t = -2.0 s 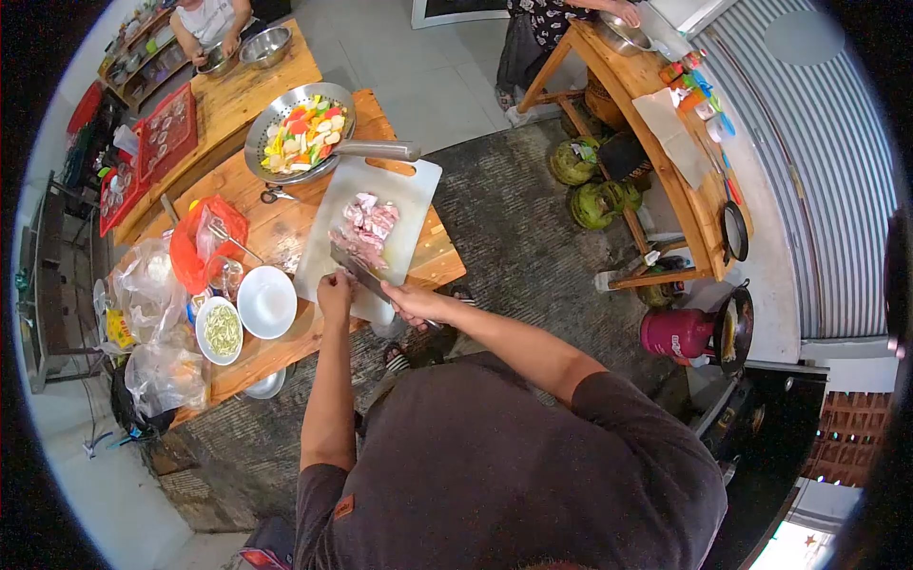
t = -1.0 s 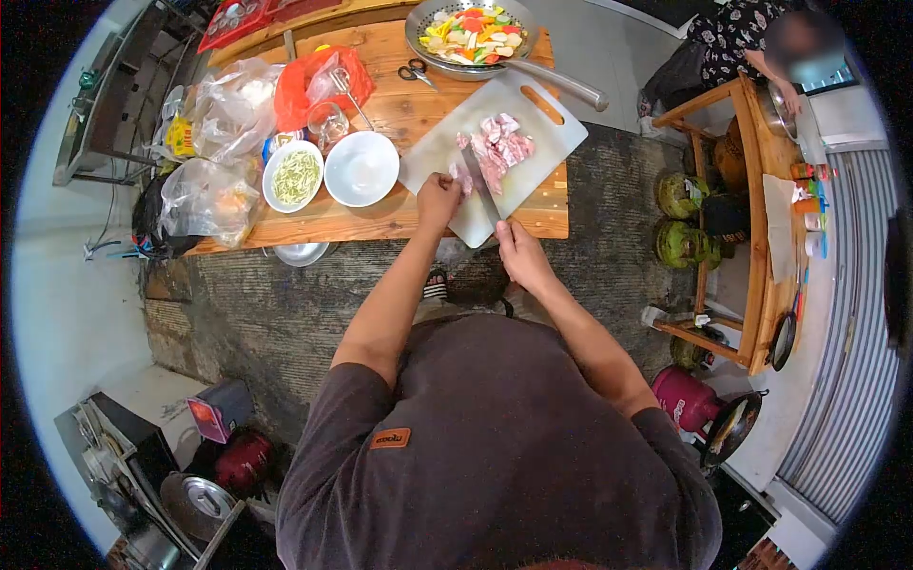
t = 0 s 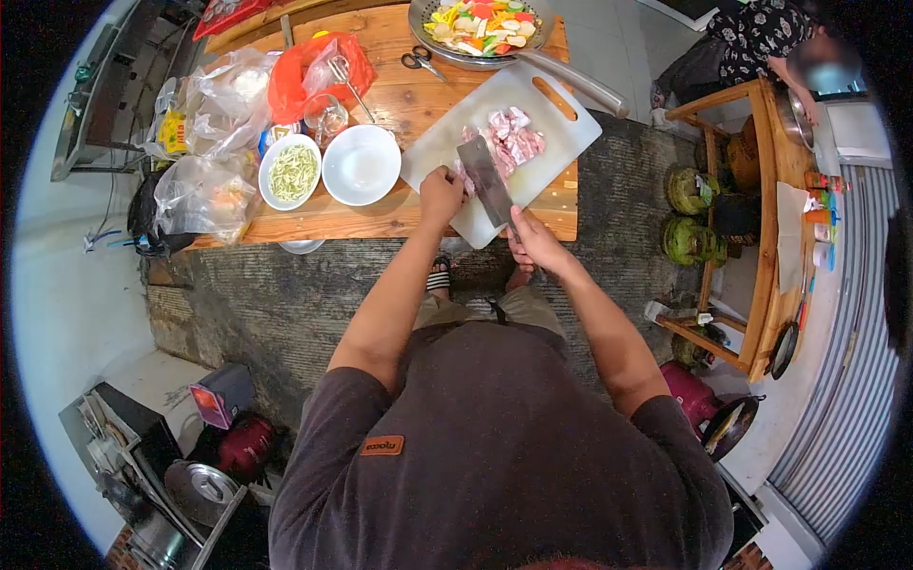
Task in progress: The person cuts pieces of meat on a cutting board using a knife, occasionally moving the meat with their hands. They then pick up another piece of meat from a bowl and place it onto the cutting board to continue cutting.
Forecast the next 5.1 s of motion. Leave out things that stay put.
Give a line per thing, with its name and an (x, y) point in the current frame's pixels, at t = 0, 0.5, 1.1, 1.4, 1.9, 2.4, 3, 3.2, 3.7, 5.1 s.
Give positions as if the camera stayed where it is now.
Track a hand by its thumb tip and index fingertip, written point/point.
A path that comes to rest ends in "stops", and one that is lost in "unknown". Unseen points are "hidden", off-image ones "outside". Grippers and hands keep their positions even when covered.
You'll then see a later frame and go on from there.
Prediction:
steel cleaver knife: (486, 182) (482, 172) (471, 170) (461, 178) (480, 176) (483, 182) (467, 187) (466, 183) (457, 179) (446, 166)
small piece of raw meat: (464, 177) (463, 177) (463, 176) (448, 179) (469, 175) (459, 178) (453, 181) (451, 181) (448, 181) (444, 178)
right hand: (514, 207)/(510, 235) (508, 198)/(505, 230) (484, 206)/(486, 227) (471, 210)/(485, 225) (495, 206)/(494, 235) (493, 210)/(501, 225) (490, 224)/(493, 244) (488, 221)/(490, 241) (481, 221)/(493, 228) (464, 202)/(481, 212)

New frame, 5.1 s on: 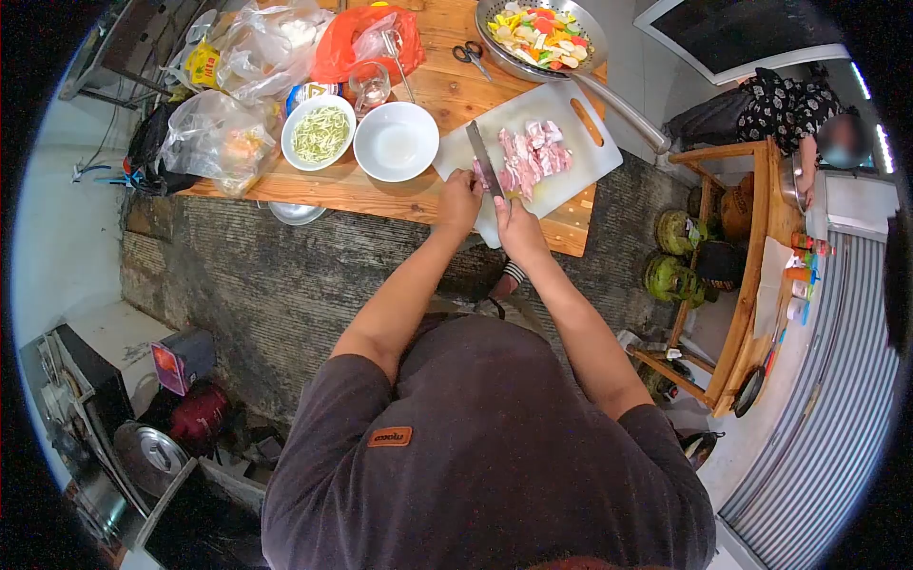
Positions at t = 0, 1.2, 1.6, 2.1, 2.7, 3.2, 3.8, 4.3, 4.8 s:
steel cleaver knife: (485, 161) (513, 165) (501, 188) (504, 180) (510, 187) (508, 186) (511, 195) (524, 187) (519, 194)
small piece of raw meat: (478, 172) (483, 174) (484, 176) (487, 184) (484, 194) (470, 189) (452, 184) (497, 174) (493, 187)
left hand: (481, 181)/(475, 182) (480, 182)/(472, 172) (483, 180)/(477, 153) (486, 186)/(474, 166) (484, 194)/(467, 189) (492, 196)/(478, 192) (459, 186)/(444, 192) (506, 181)/(490, 189) (487, 184)/(478, 186)
right hand: (498, 199)/(508, 212) (525, 202)/(523, 214) (515, 226)/(519, 238) (512, 224)/(521, 232) (521, 225)/(528, 234) (519, 226)/(528, 234) (518, 227)/(530, 233) (536, 227)/(540, 229) (529, 242)/(531, 239)

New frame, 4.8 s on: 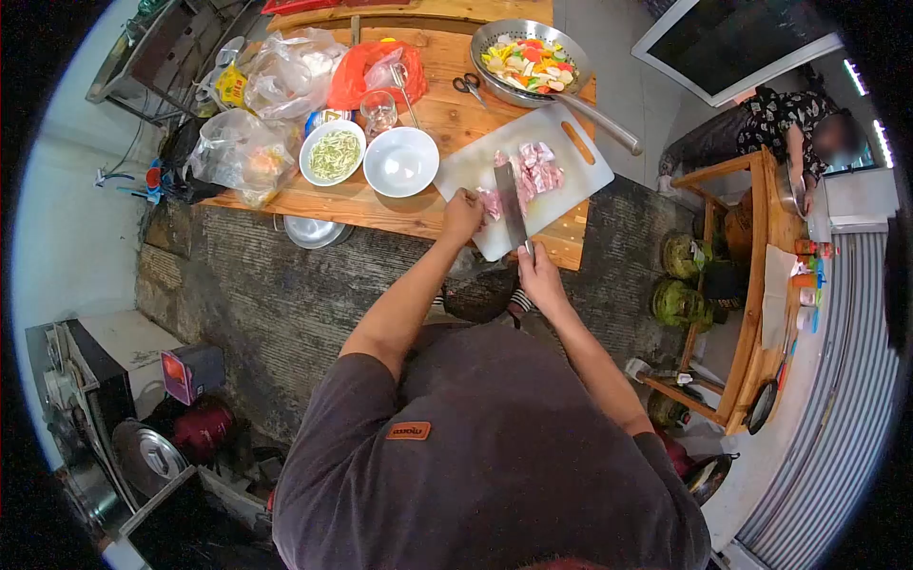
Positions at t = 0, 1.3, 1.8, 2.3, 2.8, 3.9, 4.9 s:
steel cleaver knife: (511, 205) (489, 179) (489, 180) (490, 198) (492, 193) (492, 196) (512, 196)
right hand: (521, 249)/(524, 249) (504, 213)/(514, 217) (502, 213)/(512, 221) (494, 214)/(504, 229) (496, 220)/(506, 236) (502, 233)/(513, 246) (526, 228)/(528, 240)

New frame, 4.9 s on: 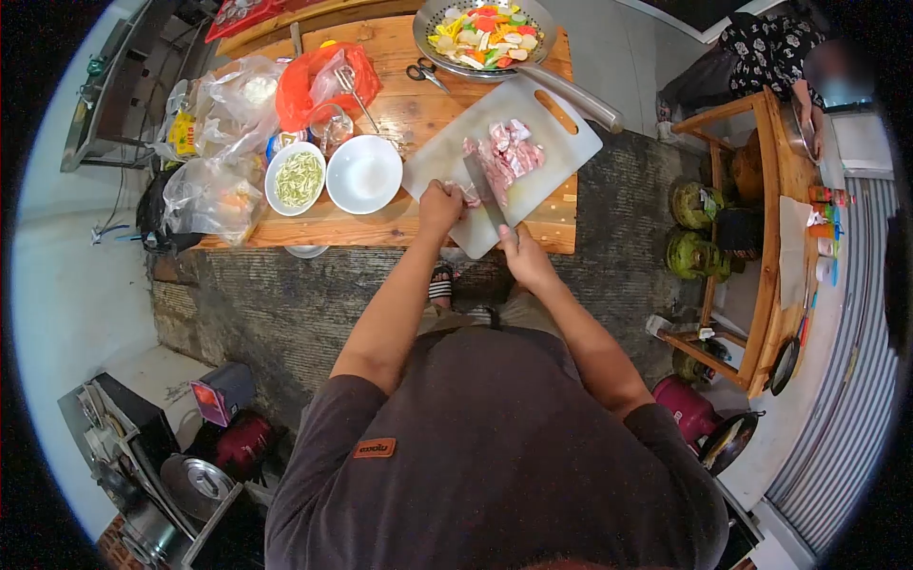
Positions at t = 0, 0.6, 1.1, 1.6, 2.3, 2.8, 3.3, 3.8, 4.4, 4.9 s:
steel cleaver knife: (485, 191) (490, 196) (490, 198) (488, 197) (493, 202) (485, 210) (505, 221) (497, 218) stops
small piece of raw meat: (465, 194) (469, 201) (470, 203) (440, 203) (460, 198) (467, 201) (472, 194) (467, 189) stops
left hand: (456, 185)/(445, 195) (459, 207)/(456, 191) (455, 214)/(449, 203) (445, 220)/(431, 208) (455, 197)/(448, 196) (469, 212)/(459, 191) stops
right hand: (503, 226)/(511, 233) (504, 234)/(512, 231) (504, 233)/(511, 231) (503, 233)/(508, 239) (510, 243)/(511, 258) (502, 251)/(513, 256) (516, 260)/(520, 264) (508, 262)/(513, 265) (508, 259)/(515, 247) (508, 257)/(513, 258)

